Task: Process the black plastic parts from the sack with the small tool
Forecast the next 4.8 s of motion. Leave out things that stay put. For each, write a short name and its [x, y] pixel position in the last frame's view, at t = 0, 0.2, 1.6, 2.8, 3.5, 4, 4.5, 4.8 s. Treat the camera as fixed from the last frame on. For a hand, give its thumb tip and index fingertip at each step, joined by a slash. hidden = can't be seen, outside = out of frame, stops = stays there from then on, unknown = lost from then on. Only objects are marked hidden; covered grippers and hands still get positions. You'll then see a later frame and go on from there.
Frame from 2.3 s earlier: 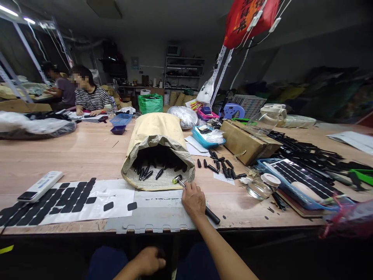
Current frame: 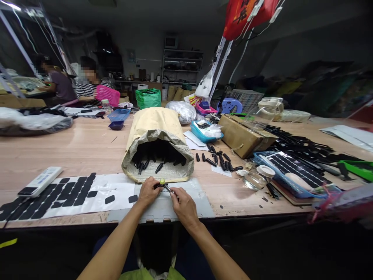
small mallet with yellow tip and black handle: [177, 198] [185, 185] [194, 189] [195, 188] [181, 197] [185, 187] [194, 190] [195, 190]
black plastic part: [160, 185] [161, 186] [164, 248] hidden hidden hidden hidden hidden
black plastic part: [159, 167] [159, 167] [159, 167] [161, 185] [161, 185] [161, 185] [162, 185] [179, 248]
left hand: [162, 187]/[163, 186] [163, 187]/[162, 185] [171, 257]/[171, 252] [163, 187]/[162, 185] [163, 188]/[163, 186] [163, 188]/[162, 186] [163, 187]/[163, 187] [177, 246]/[178, 243]
right hand: [175, 192]/[170, 188] [182, 181]/[179, 177] [184, 180]/[184, 178] [185, 179]/[184, 178] [178, 190]/[174, 188] [182, 182]/[179, 179] [184, 180]/[184, 178] [184, 180]/[184, 178]

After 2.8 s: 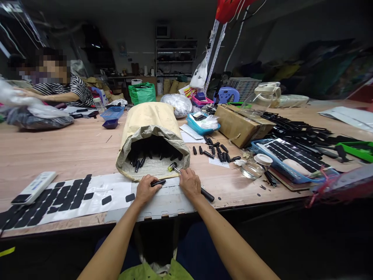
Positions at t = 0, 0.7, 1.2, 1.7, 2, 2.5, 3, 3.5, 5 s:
small mallet with yellow tip and black handle: [192, 183] [178, 193] [181, 183] [191, 185] [192, 185] [191, 184] [192, 185] [191, 184] [175, 196]
black plastic part: [158, 183] [158, 183] [158, 183] [158, 183] [177, 244] hidden hidden hidden hidden
black plastic part: hidden hidden hidden hidden hidden hidden hidden [151, 164] [159, 183]
left hand: [160, 184]/[159, 182] [160, 185]/[160, 183] [159, 185]/[159, 183] [160, 185]/[160, 184] [176, 242]/[177, 238] unknown
right hand: [182, 174]/[180, 173] [175, 186]/[171, 184] [178, 177]/[175, 175] [181, 176]/[181, 173] [181, 175]/[181, 173] [181, 175]/[181, 173] [181, 175]/[181, 173] [181, 175]/[181, 173] [172, 188]/[167, 185]

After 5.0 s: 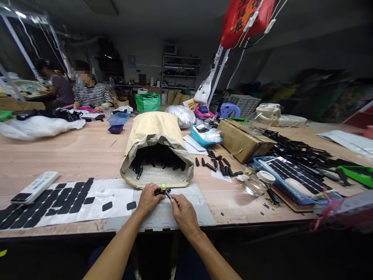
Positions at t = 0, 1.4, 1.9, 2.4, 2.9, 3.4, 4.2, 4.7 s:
small mallet with yellow tip and black handle: [178, 206] [190, 191] [189, 192] [189, 192] [190, 193] [177, 195] [176, 203] [177, 201]
black plastic part: [161, 191] [159, 209] [156, 202] [154, 206] [158, 183] [158, 183] [161, 188] [162, 188]
left hand: [163, 194]/[162, 192] [160, 211]/[163, 210] [156, 203]/[159, 200] [157, 206]/[158, 204] [160, 189]/[161, 188] [157, 186]/[159, 183] [159, 192]/[162, 188] [160, 193]/[161, 188]
right hand: [174, 197]/[169, 194] [179, 183]/[180, 181] [180, 183]/[180, 181] [180, 183]/[180, 181] [180, 183]/[179, 181] [174, 188]/[169, 184] [172, 194]/[168, 189] [173, 194]/[169, 188]

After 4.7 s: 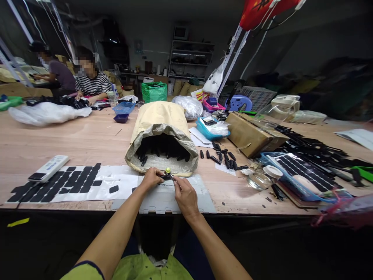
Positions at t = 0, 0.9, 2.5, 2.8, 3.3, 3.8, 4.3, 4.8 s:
small mallet with yellow tip and black handle: [180, 189] [182, 188] [193, 184] [193, 184] [193, 185] [193, 184] [187, 190] [181, 192]
black plastic part: [166, 177] [165, 178] [169, 242] hidden hidden hidden hidden hidden
black plastic part: [144, 161] [144, 161] [144, 161] [144, 161] [145, 159] [162, 176] [165, 179] [163, 179]
left hand: [163, 182]/[164, 177] [162, 180]/[164, 177] [167, 235]/[164, 253] [169, 242]/[168, 240] [147, 161]/[144, 162] [163, 178]/[163, 176] [166, 182]/[166, 180] [166, 183]/[166, 181]
right hand: [176, 182]/[172, 177] [178, 183]/[174, 176] [184, 174]/[183, 170] [184, 174]/[183, 171] [184, 174]/[183, 171] [184, 174]/[183, 170] [184, 184]/[179, 176] [179, 187]/[173, 178]

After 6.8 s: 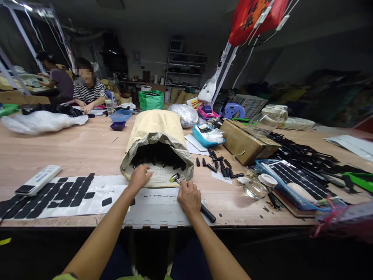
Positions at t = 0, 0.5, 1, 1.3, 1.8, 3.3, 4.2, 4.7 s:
small mallet with yellow tip and black handle: [192, 199] [192, 199] [189, 193] [184, 205] [177, 208] [191, 199] stops
black plastic part: [147, 171] [159, 180] [163, 191] [163, 190] [163, 190] hidden hidden hidden
black plastic part: hidden hidden hidden hidden hidden hidden [154, 171] [159, 186]
left hand: [153, 175]/[152, 174] [157, 182]/[156, 181] [163, 193]/[162, 191] [162, 193]/[162, 192] [162, 193]/[162, 192] [163, 265]/[163, 259] [155, 174]/[154, 173] [159, 188]/[160, 185]
right hand: [183, 188]/[181, 181] [182, 187]/[181, 182] [184, 187]/[181, 181] [180, 197]/[175, 190] [173, 199]/[169, 191] [180, 187]/[179, 183] stops

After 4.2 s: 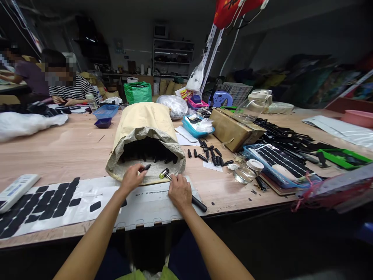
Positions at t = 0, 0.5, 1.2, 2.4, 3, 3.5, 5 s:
black plastic part: [145, 168] [151, 183] [151, 187] [143, 174] [131, 171] [123, 171] [152, 186]
left hand: [145, 171]/[145, 170] [151, 185]/[152, 182] [145, 186]/[146, 178] [140, 173]/[143, 175] [126, 168]/[132, 172] [120, 170]/[124, 171] [153, 189]/[152, 186]

